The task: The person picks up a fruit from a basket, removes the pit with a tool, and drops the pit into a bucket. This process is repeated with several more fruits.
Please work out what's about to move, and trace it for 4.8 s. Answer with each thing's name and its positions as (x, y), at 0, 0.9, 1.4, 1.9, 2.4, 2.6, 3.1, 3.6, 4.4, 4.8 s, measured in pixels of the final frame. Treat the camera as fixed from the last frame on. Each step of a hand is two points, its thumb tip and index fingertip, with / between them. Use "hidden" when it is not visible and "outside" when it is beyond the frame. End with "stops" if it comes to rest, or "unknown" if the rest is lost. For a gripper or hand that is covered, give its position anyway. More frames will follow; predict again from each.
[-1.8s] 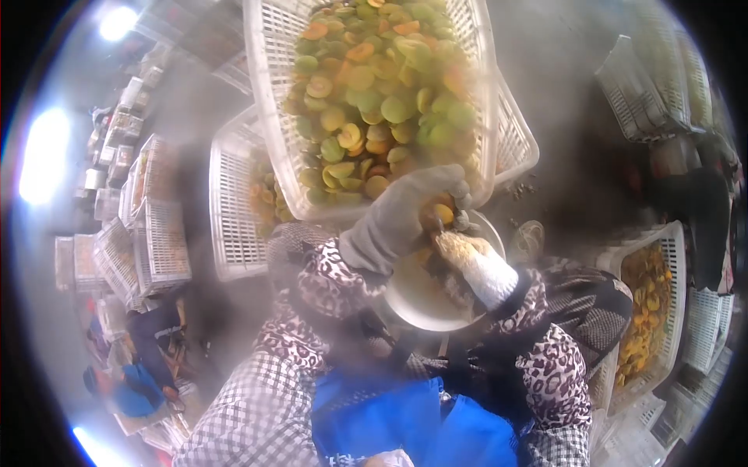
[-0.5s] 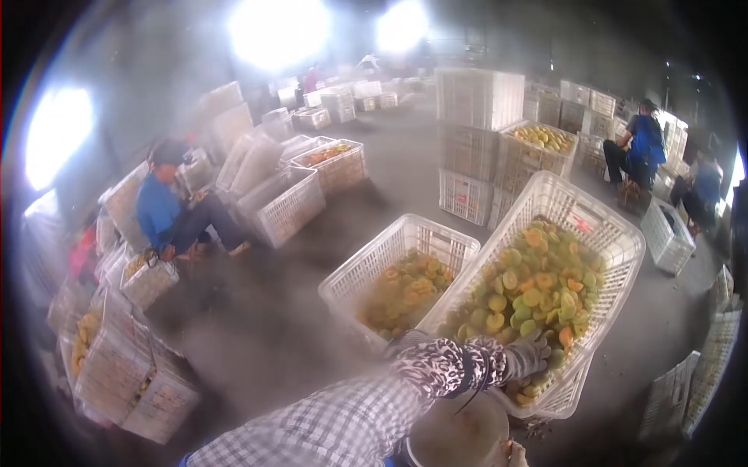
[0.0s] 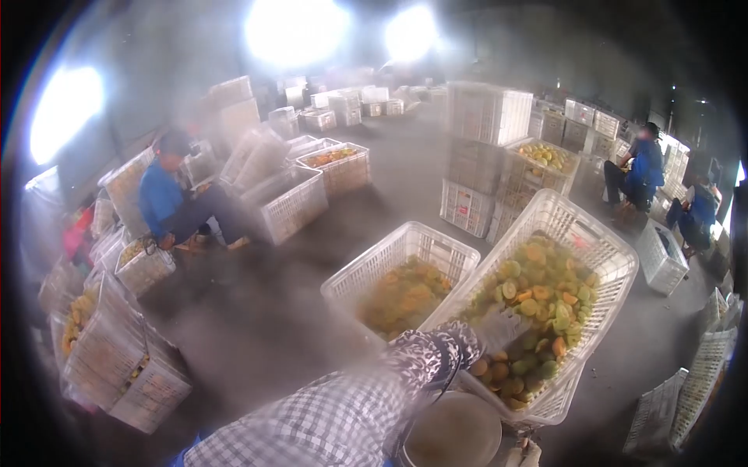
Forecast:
pitting tool with wooden handle and metal loop: (525, 439) (537, 418) (533, 405) (521, 398) (510, 399) (498, 402) (510, 395) (507, 405) (498, 415) (506, 417)
pale green fruit half: hidden hidden (542, 377) (528, 382) (518, 384) (515, 386) (516, 382) hidden hidden (517, 405)
left hand: (512, 338)/(521, 324) (548, 375)/(551, 362) (545, 384)/(557, 368) (539, 381)/(544, 379) (530, 372)/(533, 379) (522, 394)/(530, 381) (531, 361)/(533, 374) (543, 370)/(534, 397) (534, 401)/(531, 410) (544, 388)/(535, 397)
right hand: (516, 447)/(526, 439) (535, 427)/(540, 421) (527, 414)/(537, 408) (516, 405)/(523, 402) (507, 411)/(513, 410) (488, 414)/(497, 410) (495, 413)/(502, 399) (495, 419)/(498, 409) (491, 421)/(486, 419) (505, 426)/(493, 422)

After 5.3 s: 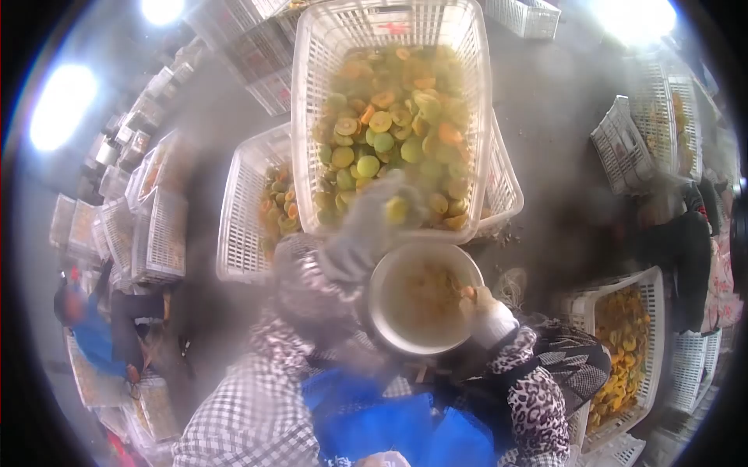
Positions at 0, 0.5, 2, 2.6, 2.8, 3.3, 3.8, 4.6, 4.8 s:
pitting tool with wooden handle and metal loop: (466, 291) (478, 258) (434, 244) (436, 252) (441, 252) (460, 256) (462, 265) (459, 293) (468, 297)
yellow-orange fruit half: hidden hidden (423, 224) (433, 232) (440, 232) (462, 240) (466, 244) (446, 229) (432, 229)
left hand: (403, 182)/(412, 199) (467, 186)/(461, 178) (420, 178)/(440, 205) (425, 181)/(448, 214) (428, 182)/(454, 215) (471, 211)/(479, 207) (468, 197)/(477, 227) (452, 200)/(462, 219) (433, 194)/(446, 228)
right hand: (466, 303)/(471, 294) (478, 269)/(476, 261) (440, 257)/(441, 250) (437, 270)/(425, 265) (440, 260)/(434, 253) (471, 262)/(455, 259) (469, 283)/(450, 274) (458, 304)/(459, 302) (464, 304)/(465, 305)

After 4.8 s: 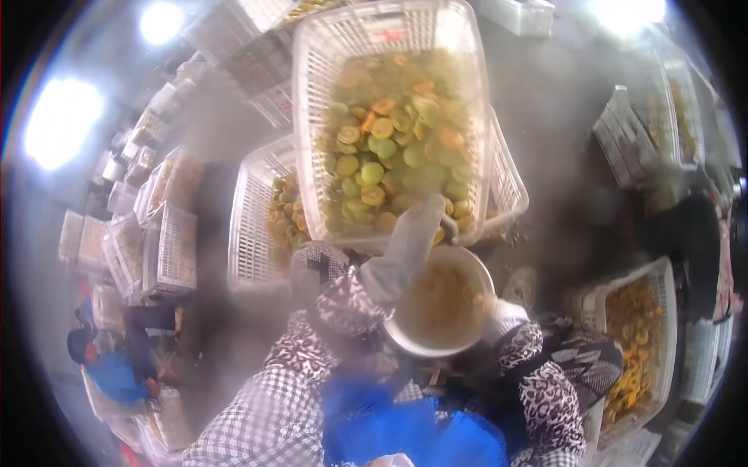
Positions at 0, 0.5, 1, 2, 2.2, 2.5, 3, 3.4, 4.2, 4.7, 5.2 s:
pitting tool with wooden handle and metal loop: (478, 300) (452, 296) (463, 291) (459, 304) (466, 302) (467, 300) (459, 299) (462, 290) (466, 246) (476, 240) (473, 246)
bright orange fruit half: hidden hidden hidden hidden hidden hidden (443, 175) (438, 199) (449, 205) (463, 224) (462, 229)
left hand: (438, 199)/(452, 233) (448, 100)/(441, 88) (450, 149)/(446, 133) (429, 173)/(434, 155) (430, 171)/(430, 158) (421, 174)/(426, 158) (437, 166)/(442, 160) (431, 183)/(441, 180) (451, 176)/(466, 192) (477, 230)/(477, 215) (460, 190)/(477, 202)
right hand: (474, 308)/(476, 308) (454, 306)/(464, 300) (469, 294)/(460, 302) (469, 310)/(467, 309) (474, 310)/(470, 309) (481, 314)/(476, 306) (474, 320)/(466, 312) (474, 305)/(469, 300) (461, 255)/(469, 244) (471, 250)/(481, 237) (476, 254)/(477, 242)

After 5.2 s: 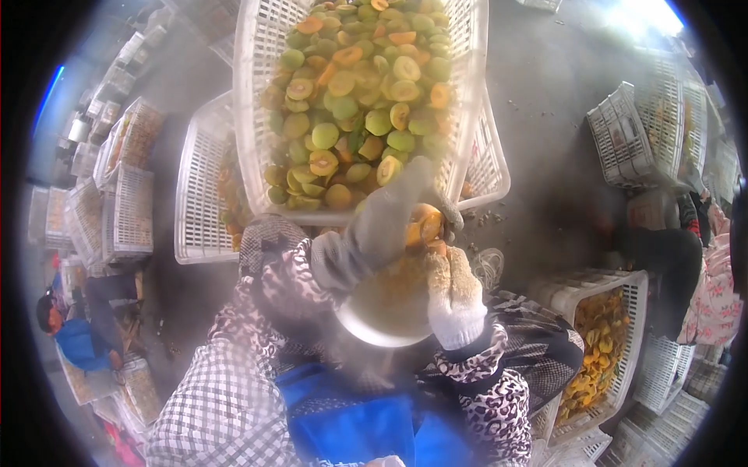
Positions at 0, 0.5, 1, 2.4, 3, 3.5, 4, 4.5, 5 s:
pitting tool with wooden handle and metal loop: (436, 246) (449, 236) (443, 243) (450, 241) (430, 248) (422, 249) (412, 250) (407, 257) (421, 261)
bright orange fruit half: (423, 225) (431, 219) (431, 213) (424, 228) (422, 231) (424, 236) (426, 240) (424, 251) (446, 251)
left hand: (427, 174)/(448, 193) (424, 176)/(451, 201) (452, 226)/(459, 204) (439, 231)/(451, 197) (443, 218)/(448, 216) (449, 205)/(450, 227) (446, 209)/(443, 234) (449, 219)/(433, 248) (465, 206)/(460, 240)
right hand: (438, 259)/(441, 241) (445, 253)/(442, 238) (444, 255)/(447, 243) (441, 254)/(450, 243) (420, 261)/(412, 261) (409, 271)/(414, 256) (415, 260)/(415, 242) (408, 269)/(406, 262) (434, 281)/(416, 278)

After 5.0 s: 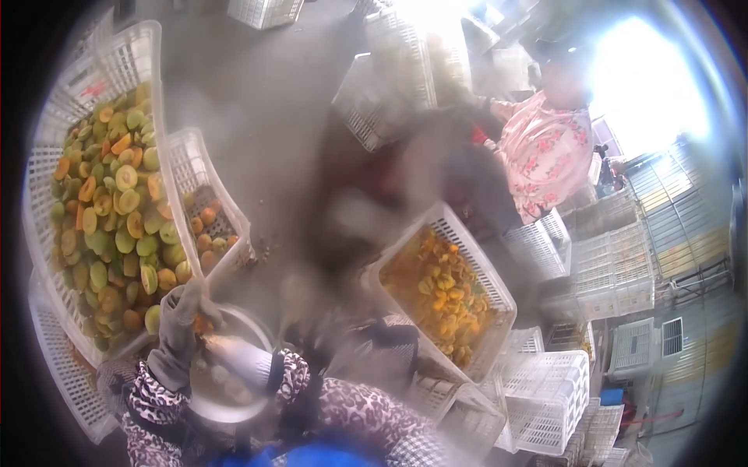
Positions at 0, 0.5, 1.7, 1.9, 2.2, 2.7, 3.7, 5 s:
pitting tool with wooden handle and metal loop: (205, 339) (205, 341) (215, 344) (193, 340) (202, 310) (169, 311) (177, 313) (184, 330)
yellow-green fruit half: hidden hidden hidden hidden hidden (119, 271) (155, 305) hidden
left hand: (193, 280)/(208, 308) (184, 285)/(193, 272) unknown
right hand: (225, 347)/(211, 354) (213, 345)/(206, 345) (215, 348)/(226, 342) (198, 357)/(195, 345) (208, 329)/(202, 318) (176, 335)/(174, 316) (175, 323)/(181, 310) (192, 341)/(189, 329)

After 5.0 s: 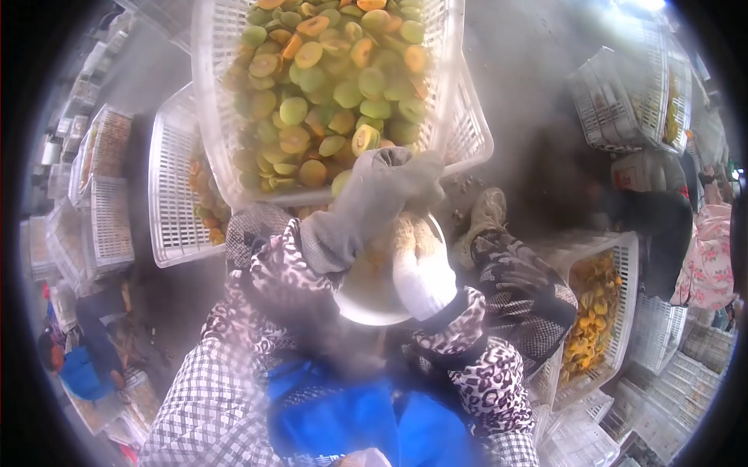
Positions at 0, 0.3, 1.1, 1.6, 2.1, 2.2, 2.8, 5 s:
pitting tool with wooden handle and metal loop: (404, 216) (402, 214) (404, 218) (411, 270) (434, 261) (442, 262) (424, 202) (422, 230)
left hand: (434, 163)/(434, 185) (435, 165)/(431, 187) (424, 156)/(440, 176) (235, 118)/(248, 133) (373, 82)/(391, 58) (372, 89)/(374, 64) (411, 151)/(419, 148) (434, 155)/(449, 189)
right hand: (407, 231)/(412, 218) (393, 238)/(396, 217) (420, 232)/(397, 225) (413, 278)/(417, 272) (438, 273)/(447, 262) (443, 269)/(448, 258) (419, 224)/(423, 212) (424, 238)/(406, 239)

